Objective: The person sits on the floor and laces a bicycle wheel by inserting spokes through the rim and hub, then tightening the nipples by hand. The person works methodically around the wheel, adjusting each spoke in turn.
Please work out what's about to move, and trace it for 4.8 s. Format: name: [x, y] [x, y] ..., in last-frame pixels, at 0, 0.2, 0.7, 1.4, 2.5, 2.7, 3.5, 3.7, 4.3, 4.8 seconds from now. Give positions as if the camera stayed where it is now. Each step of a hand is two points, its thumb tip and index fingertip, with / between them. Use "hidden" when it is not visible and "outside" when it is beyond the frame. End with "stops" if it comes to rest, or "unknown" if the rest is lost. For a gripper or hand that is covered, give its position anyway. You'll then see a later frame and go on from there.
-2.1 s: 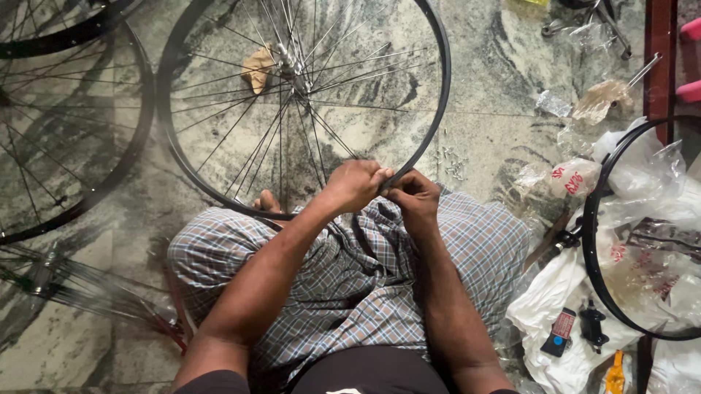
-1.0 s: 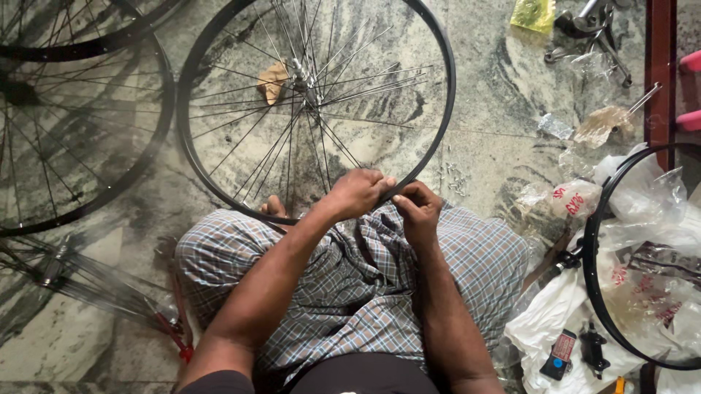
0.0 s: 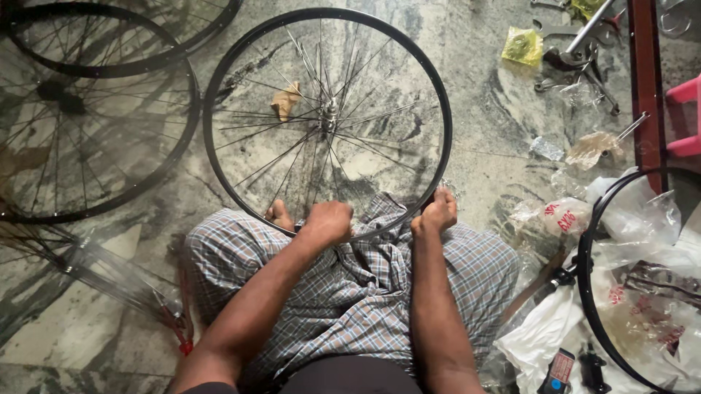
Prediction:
partly laced bicycle wheel with black rim and silver hub: [329, 120] [330, 119] [329, 119] [323, 116] [323, 113] [324, 112] [322, 109] [321, 108] [328, 109] [329, 112]
left hand: [347, 229]/[345, 222] [352, 222]/[353, 218] [372, 160]/[362, 155] [360, 119]/[358, 110] [353, 115]/[358, 119] [354, 114]/[357, 117] [359, 115]/[364, 117] [357, 122]/[360, 124] [359, 179]/[360, 169] [367, 192]/[369, 180]
right hand: [442, 190]/[443, 187] [446, 189]/[441, 189] [428, 188]/[438, 187] [422, 188]/[431, 186] [420, 190]/[431, 188] [420, 189]/[431, 188] [417, 188]/[428, 188] [418, 188]/[427, 188] [419, 186]/[423, 187] [433, 185]/[434, 182]

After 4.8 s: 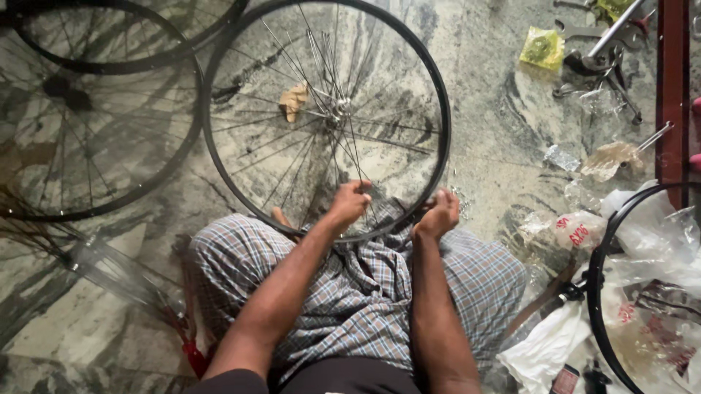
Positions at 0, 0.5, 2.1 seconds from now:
partly laced bicycle wheel with black rim and silver hub: [332, 115] [317, 115] [306, 102]
left hand: [369, 197]/[371, 185] [358, 204]/[359, 206] [357, 198]/[360, 189]
right hand: [436, 191]/[437, 188] [404, 192]/[406, 185] [350, 174]/[351, 181]

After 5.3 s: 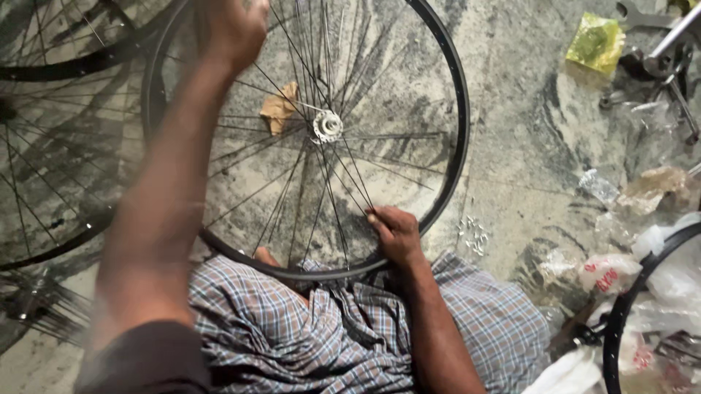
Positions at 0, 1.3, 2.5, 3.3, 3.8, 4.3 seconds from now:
partly laced bicycle wheel with black rim and silver hub: [320, 125] [308, 126] [309, 145] [307, 147] [304, 144] [309, 142]
left hand: outside [377, 246]/[368, 244] [389, 239]/[385, 248] [394, 243]/[385, 239] stops
right hand: [371, 218]/[370, 210] [380, 221]/[381, 213] [454, 247]/[447, 243] [403, 280]/[405, 277] [396, 275]/[395, 280] [398, 272]/[403, 272]

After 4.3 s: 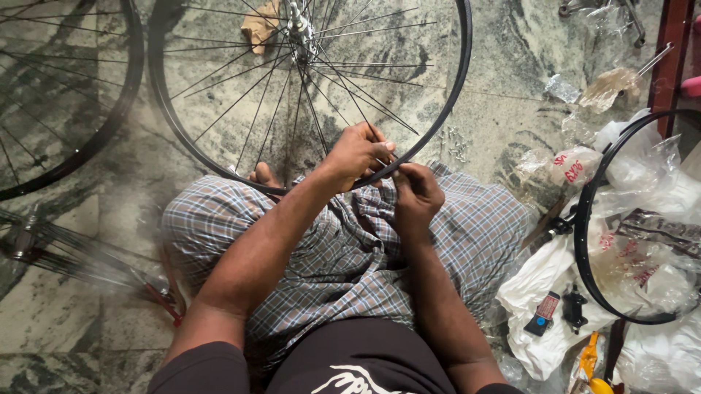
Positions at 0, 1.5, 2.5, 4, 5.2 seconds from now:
left hand: [393, 142]/[383, 145] [396, 160]/[386, 167] [395, 158]/[386, 165] [387, 152]/[375, 166] [374, 147]/[368, 146]
right hand: [397, 172]/[402, 168] [393, 175]/[402, 167] [392, 171]/[399, 167] [387, 171]/[395, 171] [442, 145]/[436, 143]

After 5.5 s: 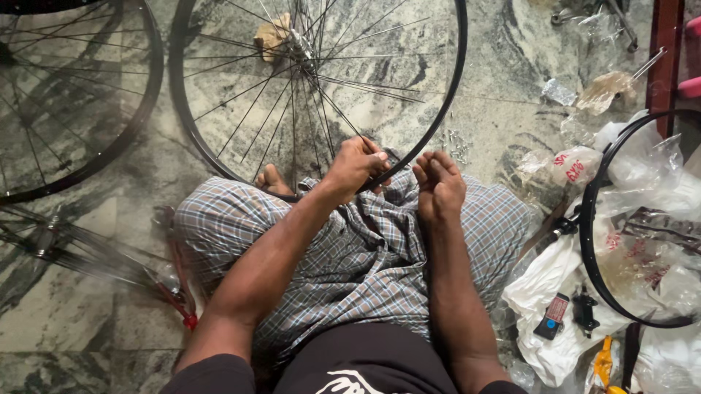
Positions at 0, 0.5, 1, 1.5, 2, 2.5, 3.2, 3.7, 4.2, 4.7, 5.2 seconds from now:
left hand: [384, 152]/[377, 153] [380, 144]/[374, 148] [385, 147]/[378, 151] [386, 146]/[379, 151] [385, 146]/[379, 151] [389, 146]/[383, 157] [394, 163]/[386, 168] [399, 161]/[390, 167] [399, 163]/[392, 172] [395, 156]/[384, 167] [384, 147]/[380, 153]
right hand: [436, 163]/[436, 156] [402, 181]/[402, 173] [390, 177]/[394, 177] [388, 179]/[391, 178] [389, 176]/[394, 175] [392, 171]/[397, 170] [393, 178]/[400, 174] [394, 177]/[402, 172] [393, 179]/[400, 173] [396, 174]/[402, 172] [398, 168]/[404, 166]

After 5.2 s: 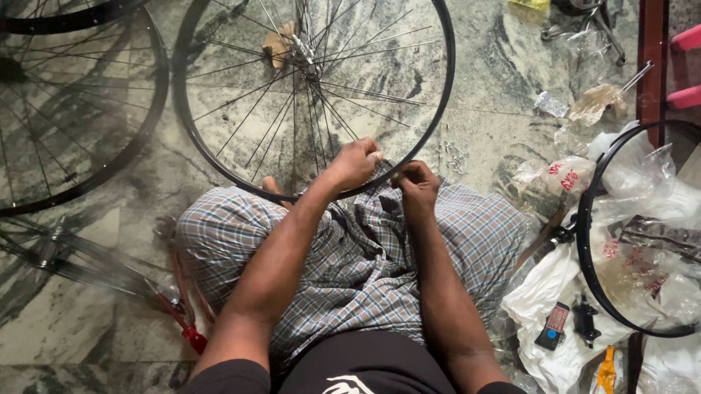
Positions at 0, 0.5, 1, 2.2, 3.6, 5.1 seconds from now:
left hand: [381, 153]/[378, 159] [394, 168]/[389, 172] [397, 164]/[388, 176] [368, 188]/[356, 187] [336, 99]/[333, 104] [340, 100]/[341, 106]
right hand: [395, 173]/[401, 171] [402, 178]/[407, 177] [400, 178]/[406, 175] [440, 155]/[434, 151] [325, 50]/[327, 44] [346, 112]/[348, 105]

